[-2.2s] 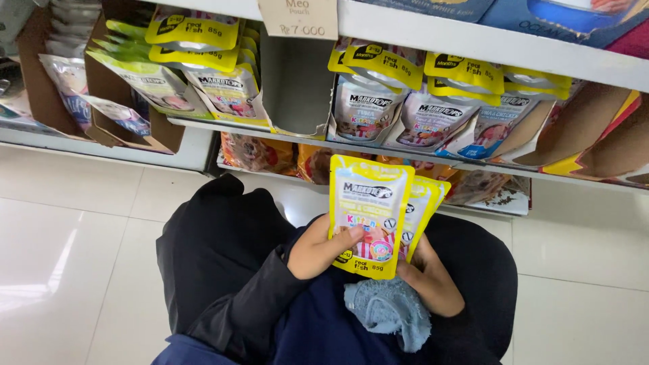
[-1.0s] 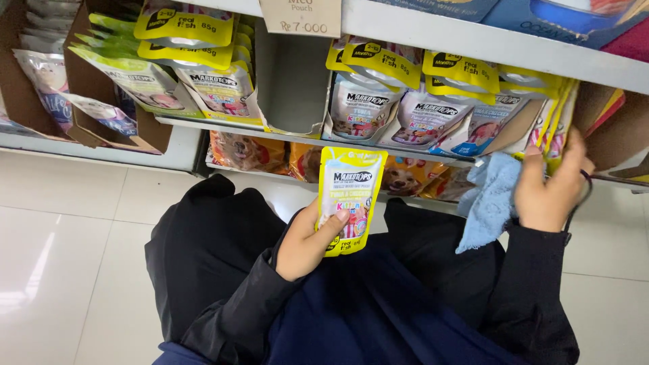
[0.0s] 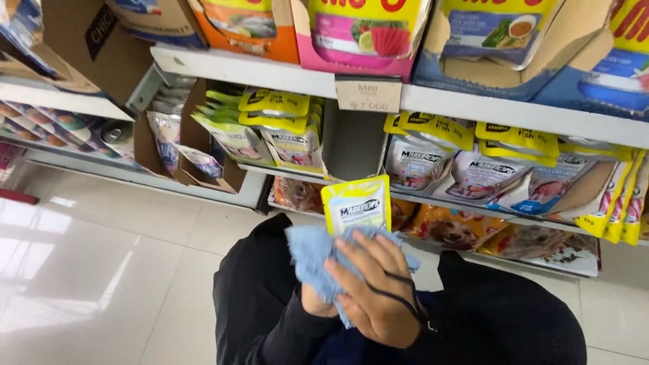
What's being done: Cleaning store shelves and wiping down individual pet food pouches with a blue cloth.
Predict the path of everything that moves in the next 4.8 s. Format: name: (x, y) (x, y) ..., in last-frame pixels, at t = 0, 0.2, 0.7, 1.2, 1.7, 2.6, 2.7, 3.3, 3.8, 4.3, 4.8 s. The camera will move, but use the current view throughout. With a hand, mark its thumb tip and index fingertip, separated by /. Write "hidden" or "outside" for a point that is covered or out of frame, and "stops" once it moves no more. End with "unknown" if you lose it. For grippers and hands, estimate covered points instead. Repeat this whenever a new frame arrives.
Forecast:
blue cloth: (322, 259) (339, 259) (343, 311) (345, 257) (352, 251) (503, 263) (460, 247) (383, 265) (409, 246) (407, 240) (378, 255)
yellow kitten food pouch: (359, 223) (367, 233) (337, 221) (364, 225) (367, 234) (408, 330) (397, 336) (380, 235) (376, 254) (365, 253) (354, 226)
left hand: (320, 246)/(354, 233) (342, 255)/(367, 246) (302, 223)/(338, 208) (332, 248)/(354, 236) (307, 249)/(352, 234) (394, 315)/(419, 266) (386, 304)/(410, 274) (328, 232)/(381, 227) (351, 245)/(385, 244) (341, 251)/(371, 241) (325, 230)/(358, 214)
right hand: (343, 295)/(334, 259) (375, 258)/(363, 230) (361, 323)/(369, 311) (342, 303)/(337, 274) (364, 279)/(351, 264) (527, 227)/(490, 202) (480, 227)/(469, 205) (377, 264)/(380, 243) (408, 230)/(407, 211) (408, 235)/(409, 223) (360, 294)/(350, 283)

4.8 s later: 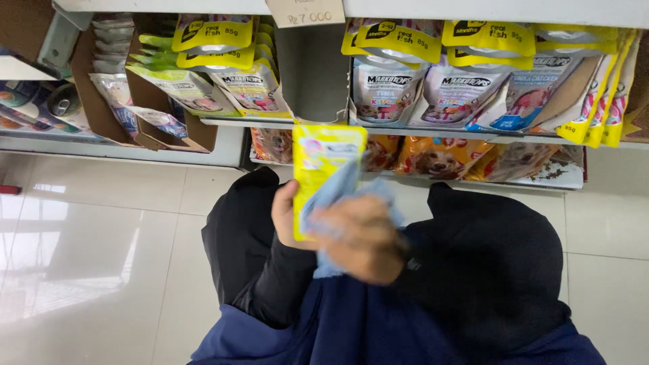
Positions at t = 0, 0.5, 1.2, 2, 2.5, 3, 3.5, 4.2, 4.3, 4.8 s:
blue cloth: (345, 203) (366, 193) (378, 183) (442, 150) (331, 205) (395, 172) (376, 191) (360, 259) (365, 244) (345, 202)
yellow kitten food pouch: (327, 177) (345, 215) (341, 197) (346, 194) (350, 178) (330, 186) (310, 179) (319, 176) (333, 185) (320, 141)
left hand: (295, 184)/(330, 164) (308, 188)/(364, 181) (312, 194)/(345, 179) (302, 193)/(344, 179) (291, 173)/(350, 171) (288, 177)/(337, 154) (270, 178)/(321, 133) (339, 194)/(281, 133) (343, 196)/(303, 147) (283, 143)/(284, 125)
right hand: (330, 244)/(316, 234) (363, 184)/(357, 171) (372, 187)/(369, 174) (452, 137)/(460, 123) (319, 248)/(305, 236) (402, 151)/(401, 141) (398, 186)/(402, 161) (340, 237)/(344, 187) (349, 213)/(351, 177) (338, 164)/(343, 114)

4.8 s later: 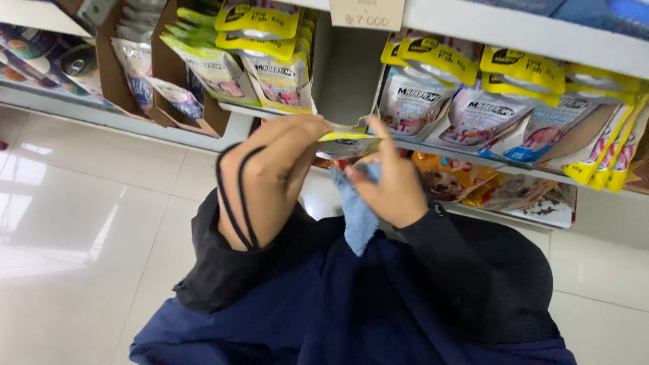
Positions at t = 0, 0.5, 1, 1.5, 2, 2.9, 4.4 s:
blue cloth: (357, 208) (366, 207) (364, 208) (360, 206) (360, 203) (373, 199) (476, 240)
yellow kitten food pouch: (345, 145) (360, 72) (355, 96) hidden hidden hidden (352, 48)
left hand: (315, 143)/(321, 125) (342, 62)/(344, 51) (333, 89)/(346, 72) (357, 47)/(360, 25) (364, 13)/(364, 5) (355, 73)/(359, 45) (415, 125)/(458, 131)
right hand: (353, 169)/(366, 120) (336, 179)/(342, 123) (333, 181)/(342, 122) (331, 182)/(344, 123) (328, 178)/(341, 120) (363, 176)/(363, 142) (512, 200)/(524, 203)

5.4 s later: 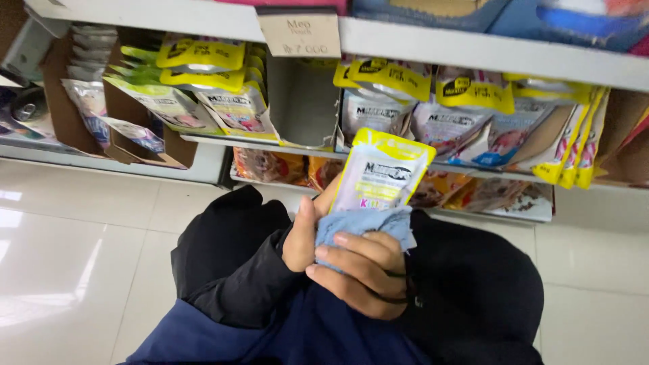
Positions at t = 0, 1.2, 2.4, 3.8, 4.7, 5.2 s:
blue cloth: (363, 231) (338, 234) (327, 246) (332, 235) (323, 230) (318, 246)
yellow kitten food pouch: (377, 182) (369, 201) (349, 193) (356, 193) (301, 182) (284, 185)
left hand: (305, 194)/(366, 168) (292, 208)/(356, 175) (313, 201)/(365, 181) (305, 189)/(361, 194) (261, 171)/(329, 145) (254, 177)/(304, 144)
right hand: (333, 261)/(329, 252) (324, 258)/(319, 255) (328, 259)/(325, 248) (326, 260)/(315, 248) (316, 264)/(307, 256) (316, 257)/(306, 247)

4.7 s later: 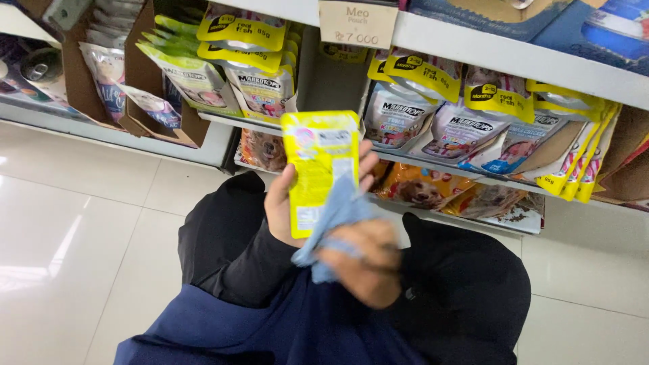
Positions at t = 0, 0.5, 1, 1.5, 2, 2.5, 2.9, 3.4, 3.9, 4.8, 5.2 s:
blue cloth: (340, 223) (335, 239) (343, 228) (347, 223) (334, 261) (367, 274) (384, 259) (384, 252) (375, 253) (361, 249) (360, 251)
yellow kitten food pouch: (322, 172) (305, 174) (291, 170) (290, 170) (284, 174) (374, 199) (363, 210) (348, 138) (348, 93) hidden hidden
left hand: (285, 158)/(352, 138) (276, 164)/(325, 135) (271, 169)/(312, 136) (278, 174)/(318, 141) (275, 186)/(313, 147) (370, 237)/(346, 157) (353, 213)/(355, 188) (322, 128)/(326, 109) (325, 96)/(345, 80) (357, 33)/(359, 20) (351, 50)/(353, 37)
right hand: (329, 257)/(323, 248) (331, 250)/(325, 238) (340, 235)/(341, 210) (342, 235)/(342, 210) (340, 263)/(327, 240) (367, 244)/(365, 215) (383, 231)/(380, 223) (381, 232)/(374, 202) (372, 238)/(364, 211) (356, 244)/(346, 217) (355, 245)/(344, 218)

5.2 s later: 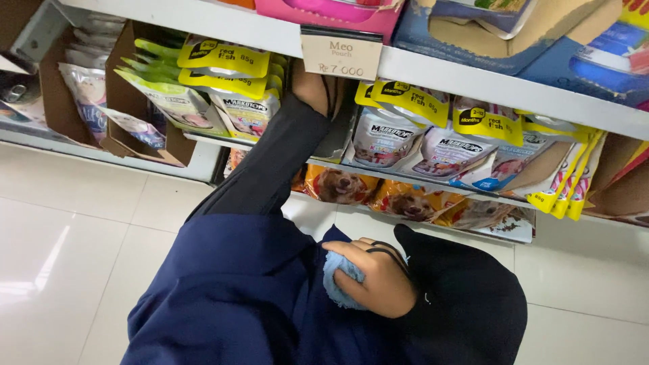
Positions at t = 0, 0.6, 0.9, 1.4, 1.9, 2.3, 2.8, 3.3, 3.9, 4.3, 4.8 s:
blue cloth: (343, 278) (344, 277) (349, 274) (498, 219) (501, 195) (500, 195) (546, 263) (402, 344) (325, 267) (379, 250) (447, 229)
yellow kitten food pouch: hidden hidden hidden hidden hidden hidden (584, 195) (375, 231) (357, 211) (352, 250) (371, 257)
left hand: (333, 68)/(335, 56) (338, 62)/(340, 47) (332, 78)/(335, 61) (345, 129)/(341, 99) (447, 224)/(460, 172) (443, 206)/(459, 168) (451, 237)/(469, 207) (355, 236)/(395, 199) (306, 211)/(356, 213) (341, 222)/(383, 221) (362, 251)/(385, 244)
right hand: (338, 272)/(326, 244) (338, 273)/(328, 246) (346, 270)/(338, 245) (529, 194)/(565, 162) (539, 164)/(542, 135) (541, 165)/(555, 129) (571, 278)/(606, 235) (427, 354)/(432, 323) (308, 286)/(301, 282) (392, 235)/(399, 209) (458, 215)/(469, 202)

